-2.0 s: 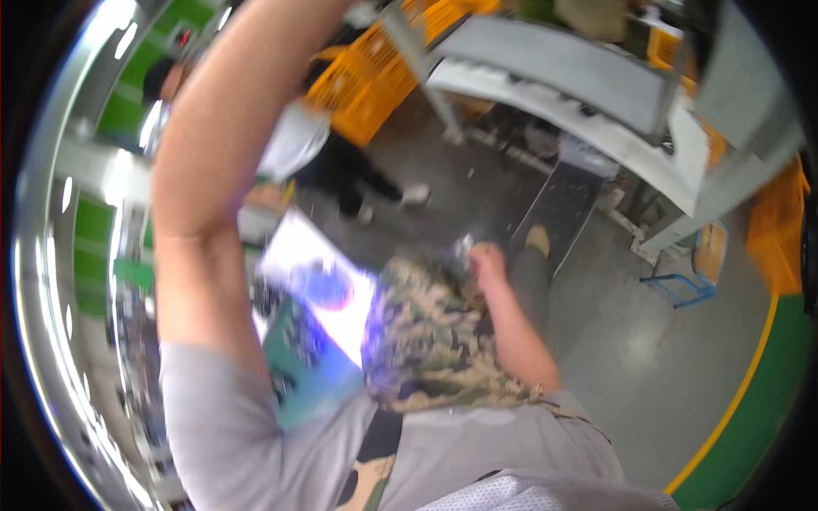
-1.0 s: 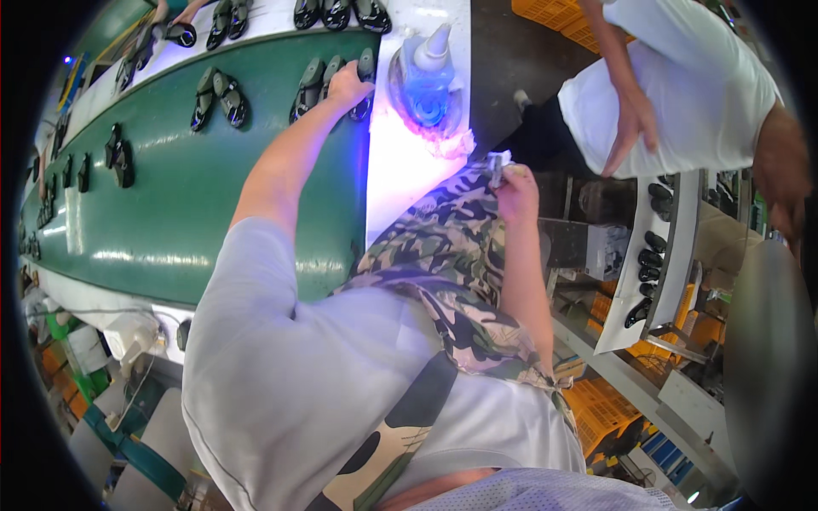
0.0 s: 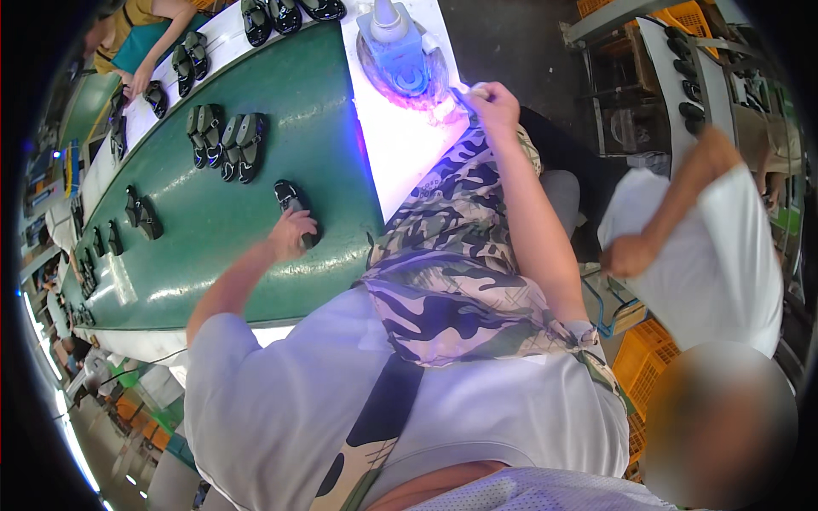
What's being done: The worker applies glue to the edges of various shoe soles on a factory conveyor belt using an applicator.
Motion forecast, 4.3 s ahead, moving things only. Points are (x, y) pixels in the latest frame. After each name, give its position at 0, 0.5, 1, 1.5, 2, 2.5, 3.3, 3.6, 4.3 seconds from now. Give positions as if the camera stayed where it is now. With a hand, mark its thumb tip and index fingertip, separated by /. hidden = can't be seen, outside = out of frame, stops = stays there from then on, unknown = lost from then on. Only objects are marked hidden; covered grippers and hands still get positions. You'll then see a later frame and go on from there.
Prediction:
small glue applicator brush: (468, 97) (409, 79) (406, 75) (437, 80) (408, 82) (400, 107) (394, 92) (388, 103) (404, 143)
glossy black shoe on last: (295, 211) (298, 215) (300, 194) (319, 117) (354, 156) (365, 147) (364, 154) (357, 154) (344, 141)
left hand: (301, 250)/(312, 240) (314, 222)/(283, 216) (294, 189)/(301, 185) (348, 132)/(326, 102) (360, 143)/(347, 118) (372, 142)/(363, 103) (363, 191)/(370, 135) (357, 177)/(373, 136) (335, 137)/(351, 122)
right hand: (466, 94)/(473, 94) (413, 77)/(411, 77) (414, 79)/(410, 77) (438, 81)/(446, 79) (409, 80)/(421, 72) (402, 111)/(411, 98) (399, 96)/(416, 89) (393, 110)/(405, 100) (408, 151)/(416, 137)

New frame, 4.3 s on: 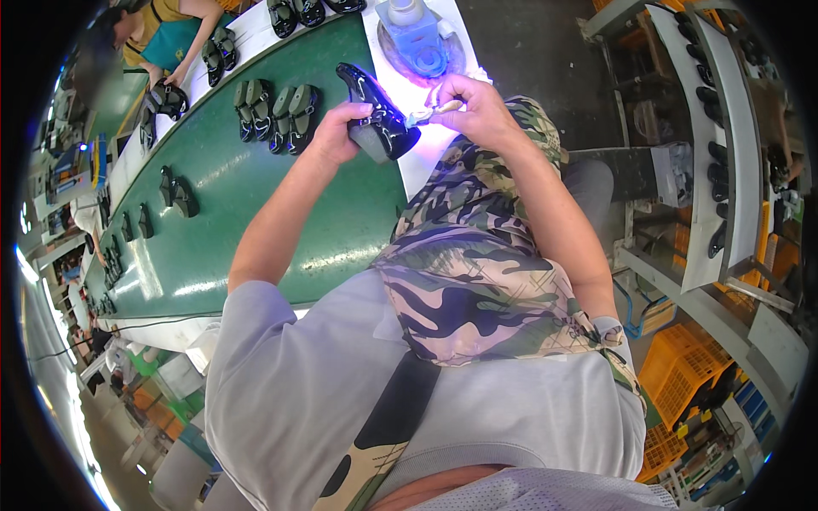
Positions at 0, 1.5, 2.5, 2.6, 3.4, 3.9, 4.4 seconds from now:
small glue applicator brush: (431, 112) (588, 150) (593, 148) (586, 146) (577, 129) (482, 51) (464, 67)
glossy black shoe on last: (376, 114) (606, 53) hidden hidden hidden hidden hidden
glossy black shoe on last: (303, 118) (303, 118) (303, 118) (303, 118) (332, 107) (345, 91) (393, 112)
left hand: (367, 108)/(382, 98) (615, 60)/(607, 43) (394, 108)/(391, 109) (344, 128)/(345, 134) (342, 99)/(342, 99) (359, 109)/(357, 77) (419, 109)/(405, 70)
right hand: (434, 119)/(442, 106) (592, 151)/(593, 157) (598, 147)/(596, 147) (593, 144)/(591, 144) (581, 126)/(586, 128) (479, 56)/(488, 49) (461, 66)/(472, 60)

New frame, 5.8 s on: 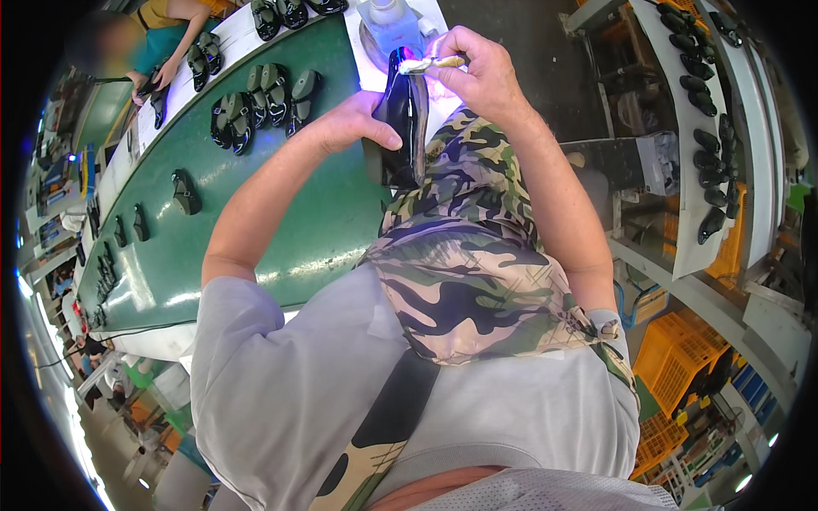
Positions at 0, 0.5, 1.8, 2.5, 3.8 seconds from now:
small glue applicator brush: (428, 64) (443, 101) (586, 112) (585, 141) (553, 111)
glossy black shoe on last: (404, 119) (401, 94) (543, 37) hidden hidden
glossy black shoe on last: (302, 102) (302, 102) hidden hidden (333, 95)
left hand: (395, 147)/(409, 121) (399, 104)/(410, 93) (556, 59)/(549, 34) unknown
right hand: (434, 69)/(446, 59) (446, 108)/(458, 97) (587, 115)/(589, 120) (580, 137)/(585, 143) (558, 108)/(561, 108)

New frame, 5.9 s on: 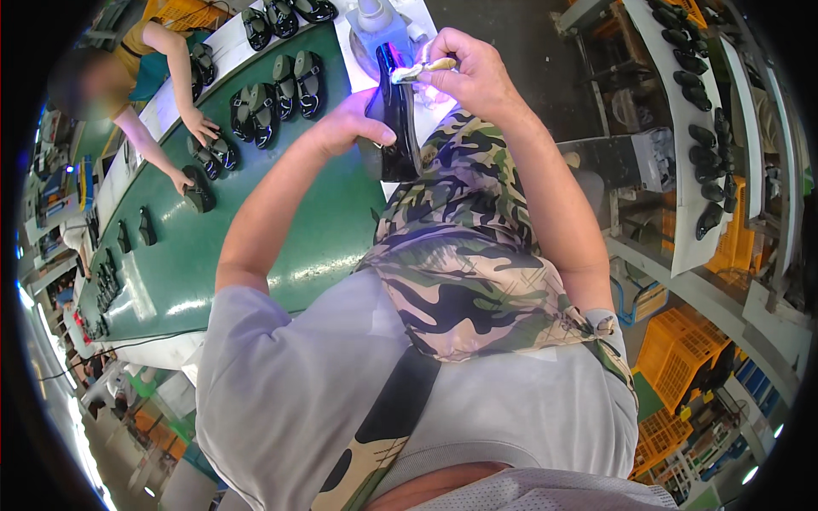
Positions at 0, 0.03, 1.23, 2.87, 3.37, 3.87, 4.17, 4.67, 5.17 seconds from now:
small glue applicator brush: (421, 70) (421, 74) (432, 93) (571, 108) (566, 134) (565, 139) (562, 141) (573, 143) (557, 104)
glossy black shoe on last: (395, 115) (395, 113) (397, 103) (552, 32) hidden hidden hidden hidden hidden
glossy black shoe on last: (309, 83) (309, 83) (309, 83) (309, 83) (309, 83) (309, 83) (309, 83) (356, 77) (306, 101)
glossy black shoe on last: (285, 87) (285, 87) (285, 87) (285, 87) (285, 87) (285, 87) (285, 87) (315, 65) (269, 98)
left hand: (390, 141)/(409, 104) (389, 138)/(408, 104) (392, 104)/(408, 93) (556, 67)/(552, 24) unknown
right hand: (425, 75)/(437, 66) (425, 79)/(437, 69) (435, 100)/(446, 88) (568, 109)/(570, 112) (567, 136)/(568, 141) (570, 138)/(572, 143) (570, 138)/(568, 140) (580, 135)/(577, 140) (563, 97)/(566, 100)

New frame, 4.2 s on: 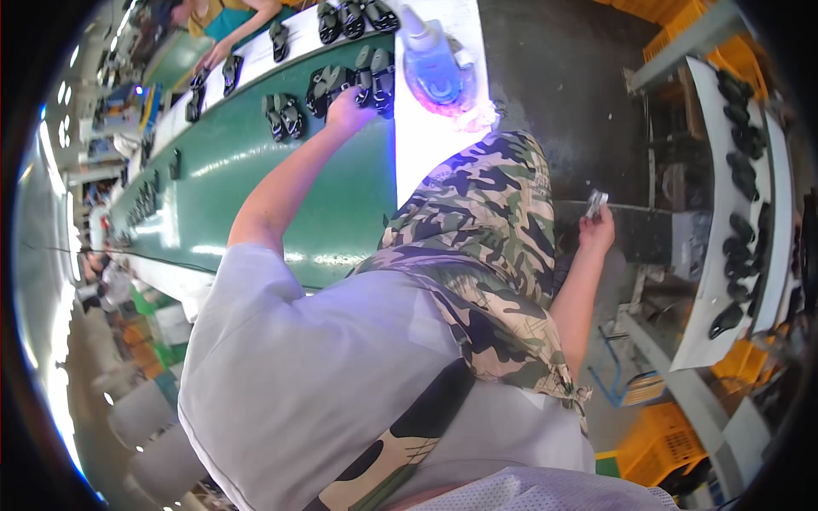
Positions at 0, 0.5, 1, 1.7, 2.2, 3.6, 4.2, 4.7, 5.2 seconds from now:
small glue applicator brush: (596, 204) (604, 208) (595, 163) (461, 94) (455, 96) (449, 82) (440, 81) (437, 82) (430, 117)
glossy black shoe on last: (382, 79) (398, 86) (349, 94) (342, 167) (346, 173) (391, 131) (417, 123) (407, 141) (402, 125)
glossy black shoe on last: (364, 74) (371, 67) (330, 86) stops
left hand: (382, 108)/(367, 84) (400, 80)/(382, 62) (355, 93)/(341, 77) (345, 182)/(351, 171) (355, 179)/(334, 168) (407, 121)/(401, 91) (414, 148)/(417, 115) (397, 168)/(420, 142) (393, 137)/(420, 125)
right hand: (605, 203)/(603, 205) (612, 201)/(608, 205) (601, 157)/(604, 161) (467, 94)/(467, 91) (462, 95)/(461, 90) (447, 82)/(461, 78) (437, 85)/(454, 78) (440, 89)/(454, 82) (429, 122)/(443, 113)

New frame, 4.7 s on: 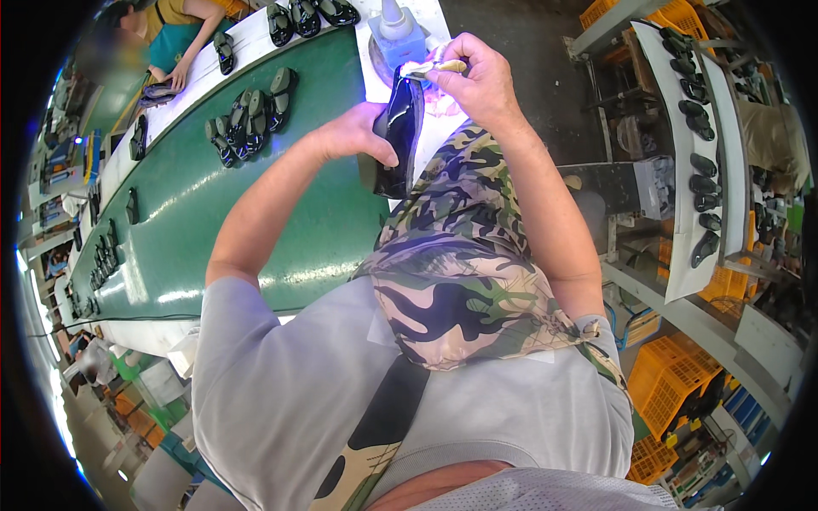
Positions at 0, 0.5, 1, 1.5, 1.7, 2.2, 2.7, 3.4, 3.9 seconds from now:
small glue applicator brush: (429, 68) (419, 104) (454, 103) (479, 106) (497, 93) (576, 153) (564, 157) (561, 152) (564, 158)
glossy black shoe on last: (399, 132) (391, 116) (379, 97) (395, 75) (427, 60) (607, 59) (713, 125) hidden hidden
left hand: (393, 161)/(407, 131) (383, 129)/(404, 114) (373, 92)/(386, 76) (413, 91)/(409, 62) (453, 90)/(444, 53) (609, 80)/(611, 53) (712, 141)/(715, 113) unknown
right hand: (433, 74)/(446, 67) (420, 109)/(432, 99) (452, 109)/(464, 101) (478, 102)/(488, 99) (494, 93)/(506, 92) (579, 152)/(580, 155) (566, 156)/(567, 159) (562, 151)/(563, 153) (568, 158)/(570, 161)

